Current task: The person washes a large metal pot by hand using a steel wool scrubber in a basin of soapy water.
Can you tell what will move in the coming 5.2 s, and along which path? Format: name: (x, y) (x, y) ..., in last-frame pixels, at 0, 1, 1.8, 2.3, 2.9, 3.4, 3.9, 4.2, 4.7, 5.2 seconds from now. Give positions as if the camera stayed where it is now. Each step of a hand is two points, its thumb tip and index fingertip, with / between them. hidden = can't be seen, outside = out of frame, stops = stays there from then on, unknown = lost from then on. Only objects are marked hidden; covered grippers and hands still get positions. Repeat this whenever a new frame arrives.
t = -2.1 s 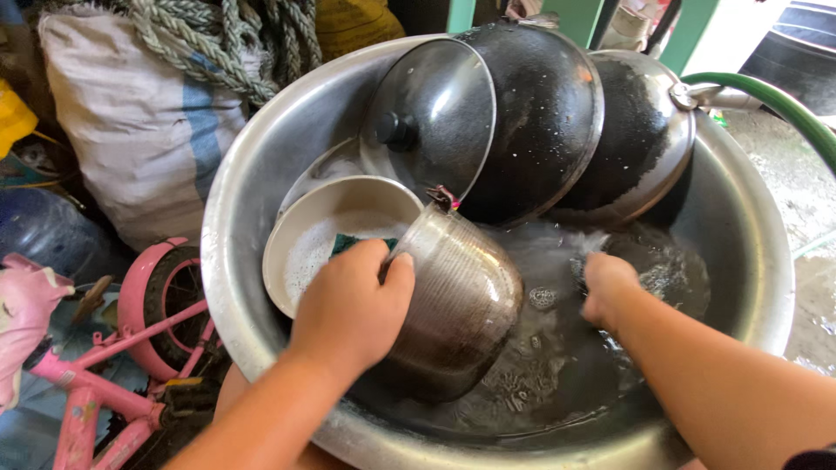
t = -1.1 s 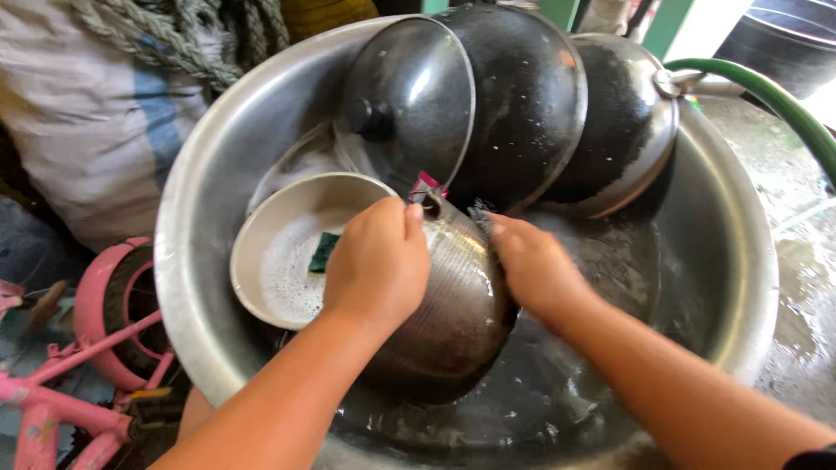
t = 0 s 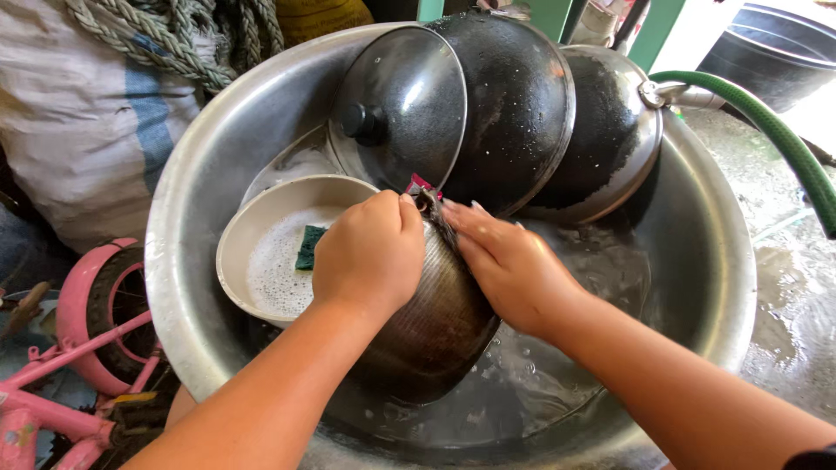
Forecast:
ribbed metal pot: (421, 300) (420, 298) (419, 296) (411, 305) (418, 297) (417, 295) (414, 293) (423, 287) (422, 297) (425, 282)
steel wool scrubber: (440, 219) (439, 196) (446, 204) (452, 226) (460, 253) (456, 231) (441, 228) (482, 229) (528, 275) (496, 247)
left hand: (405, 196)/(399, 229) (401, 198)/(395, 228) (395, 192)/(394, 232) (385, 179)/(400, 223) (391, 185)/(389, 233) (396, 187)/(384, 235) (399, 194)/(384, 231) (424, 206)/(386, 224) (420, 209)/(385, 235) (417, 208)/(384, 238)
right hand: (466, 243)/(447, 213) (449, 203)/(434, 183) (459, 211)/(448, 200) (415, 230)/(412, 218) (445, 223)/(449, 223) (438, 204)/(436, 200) (457, 235)/(455, 220) (491, 231)/(475, 236) (515, 252)/(510, 268) (497, 214)/(474, 214)

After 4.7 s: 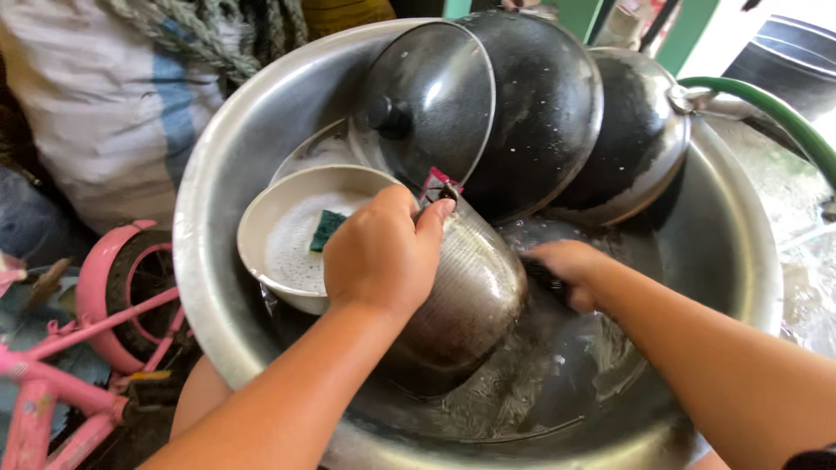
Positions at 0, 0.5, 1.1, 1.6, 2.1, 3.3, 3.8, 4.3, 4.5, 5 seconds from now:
ribbed metal pot: (444, 292) (448, 278) (438, 289) (442, 294) (443, 307) (427, 307) (431, 293) (431, 288) (431, 293) (423, 295)
steel wool scrubber: (541, 274) (515, 245) (463, 206) (477, 205) (504, 245) (482, 248) (497, 253) (501, 243) (492, 236) (533, 259)
left hand: (446, 205)/(409, 230) (443, 203)/(408, 233) (442, 202)/(407, 232) (441, 206)/(406, 235) (434, 234)/(393, 265) (414, 210)/(399, 232) (411, 219)/(394, 246) (413, 211)/(395, 237) (413, 210)/(397, 236) (415, 203)/(389, 208)
right hand: (529, 250)/(523, 266) (517, 212)/(493, 211) (479, 220)/(472, 198) (486, 219)/(478, 209) (508, 246)/(481, 266) (509, 248)/(487, 237) (522, 266)/(502, 239) (517, 256)/(498, 233) (504, 237)/(478, 224) (534, 229)/(523, 239)

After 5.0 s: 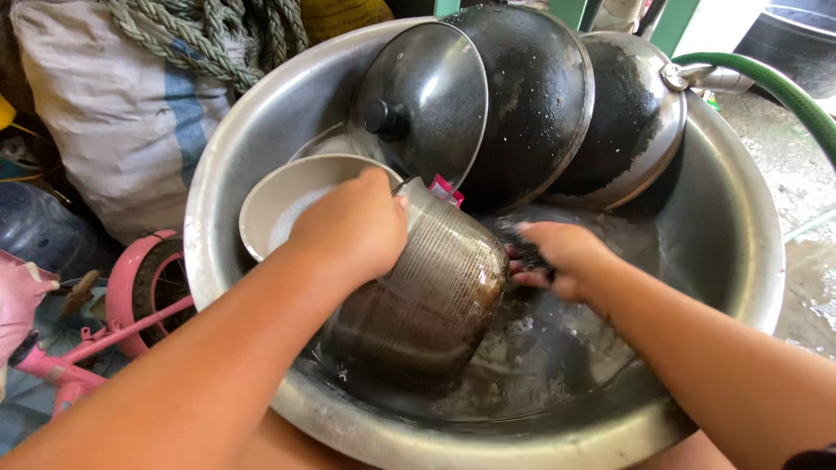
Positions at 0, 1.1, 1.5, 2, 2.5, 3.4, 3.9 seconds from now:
ribbed metal pot: (410, 287) (399, 286) (394, 280) (397, 278) (398, 275) (400, 277) (391, 274)
steel wool scrubber: (525, 255) (470, 249) (477, 256) (472, 239) (497, 270) (495, 288) (488, 268)
left hand: (398, 201)/(377, 208) (448, 242)/(438, 212) (442, 244)/(435, 211) (447, 244)/(436, 213) (444, 245)/(436, 214) (445, 244)/(435, 213) (440, 239)/(428, 210)
right hand: (524, 226)/(515, 236) (482, 241)/(480, 241) (486, 262)/(479, 255) (481, 243)/(473, 239) (492, 230)/(490, 224) (480, 242)/(461, 248) (486, 234)/(473, 224)

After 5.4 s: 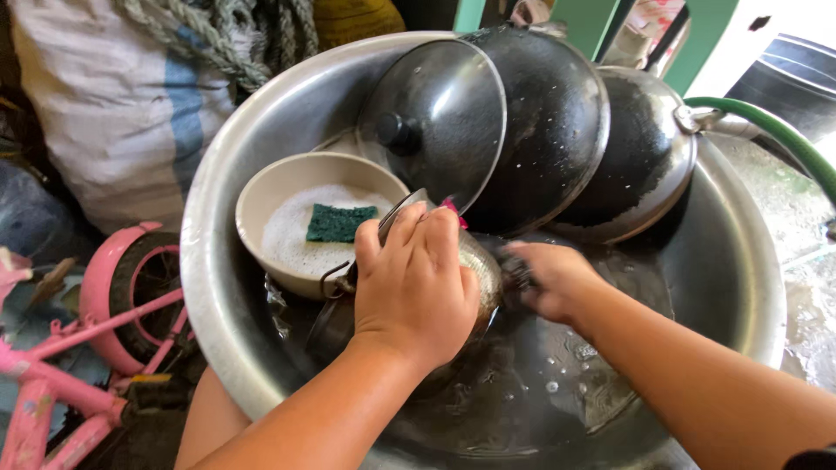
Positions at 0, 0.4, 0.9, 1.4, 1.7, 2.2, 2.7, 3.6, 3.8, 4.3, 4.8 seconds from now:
ribbed metal pot: (408, 292) (407, 294) (406, 288) (407, 284) (407, 284) (410, 282) (410, 273) (425, 289) (424, 291) (414, 292) (400, 305)
steel wool scrubber: (515, 270) (538, 274) (498, 256) (492, 262) (496, 254) (502, 266) (499, 267) (584, 280) (534, 264) (486, 246) (457, 268)
left hand: (458, 260)/(451, 218) (459, 254)/(453, 214) (455, 252)/(446, 212) (464, 235)/(453, 215) (462, 235)/(451, 214) (458, 235)/(452, 211) (460, 233)/(453, 212) (460, 239)/(472, 218) (472, 246)/(466, 200) (463, 227)/(442, 206) (455, 215)/(431, 198)
right hand: (512, 242)/(500, 251) (547, 241)/(528, 242) (499, 241)/(481, 250) (507, 265)/(501, 238) (509, 245)/(499, 228) (510, 262)/(511, 240) (511, 271)/(510, 240) (618, 271)/(606, 284) (553, 237)/(534, 235) (495, 243)/(488, 221) (460, 283)/(463, 234)

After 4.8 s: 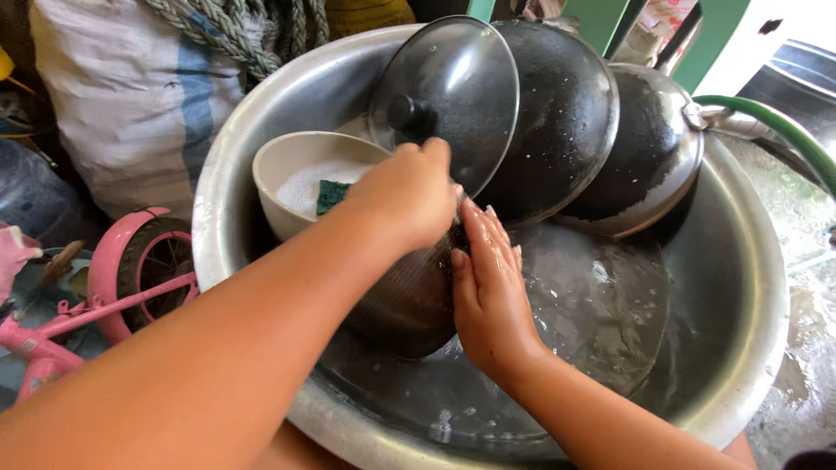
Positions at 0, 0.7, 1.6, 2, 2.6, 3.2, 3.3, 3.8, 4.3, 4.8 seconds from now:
ribbed metal pot: (402, 274) (424, 271) (435, 264) (430, 263) (438, 261) stops
steel wool scrubber: (458, 239) (489, 231) (506, 241) (501, 235) (518, 243) (510, 278) (503, 285) (512, 279) (512, 280) (551, 267)
left hand: (458, 186)/(436, 170) (443, 183)/(437, 187) (448, 162)/(436, 176) (448, 159)/(438, 174) stops
right hand: (462, 253)/(466, 206) (494, 210)/(504, 184) (515, 234)/(511, 211) (500, 234)/(508, 204) (534, 232)/(523, 229) (515, 261)/(523, 245) (514, 275)/(531, 253) (524, 264)/(516, 243) (527, 254)/(511, 235) (568, 253)/(559, 262)

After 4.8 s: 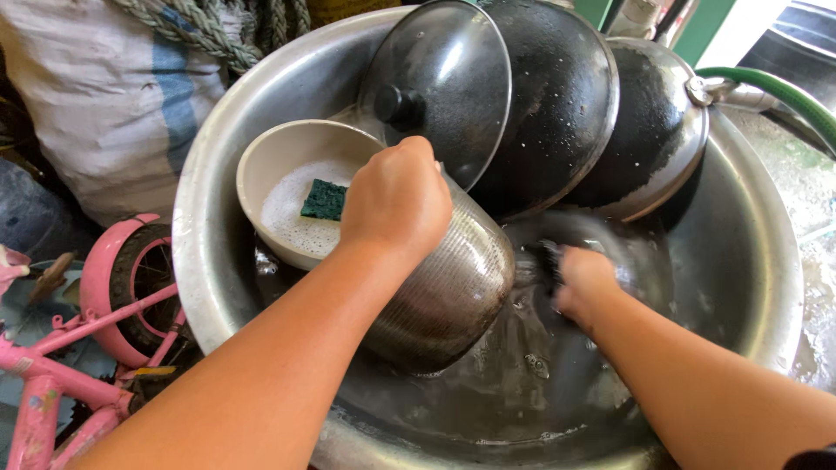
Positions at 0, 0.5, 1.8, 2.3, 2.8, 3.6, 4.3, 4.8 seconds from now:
steel wool scrubber: (551, 265) (489, 252) (496, 235) (513, 229) (527, 224) (447, 268) (493, 221) (488, 223)
right hand: (567, 249)/(559, 259) (513, 236)/(501, 215) (492, 238)/(490, 205) (508, 242)/(492, 217) (535, 227)/(532, 232) (459, 283)/(464, 214) (495, 218)/(491, 203) (489, 234)/(493, 203)

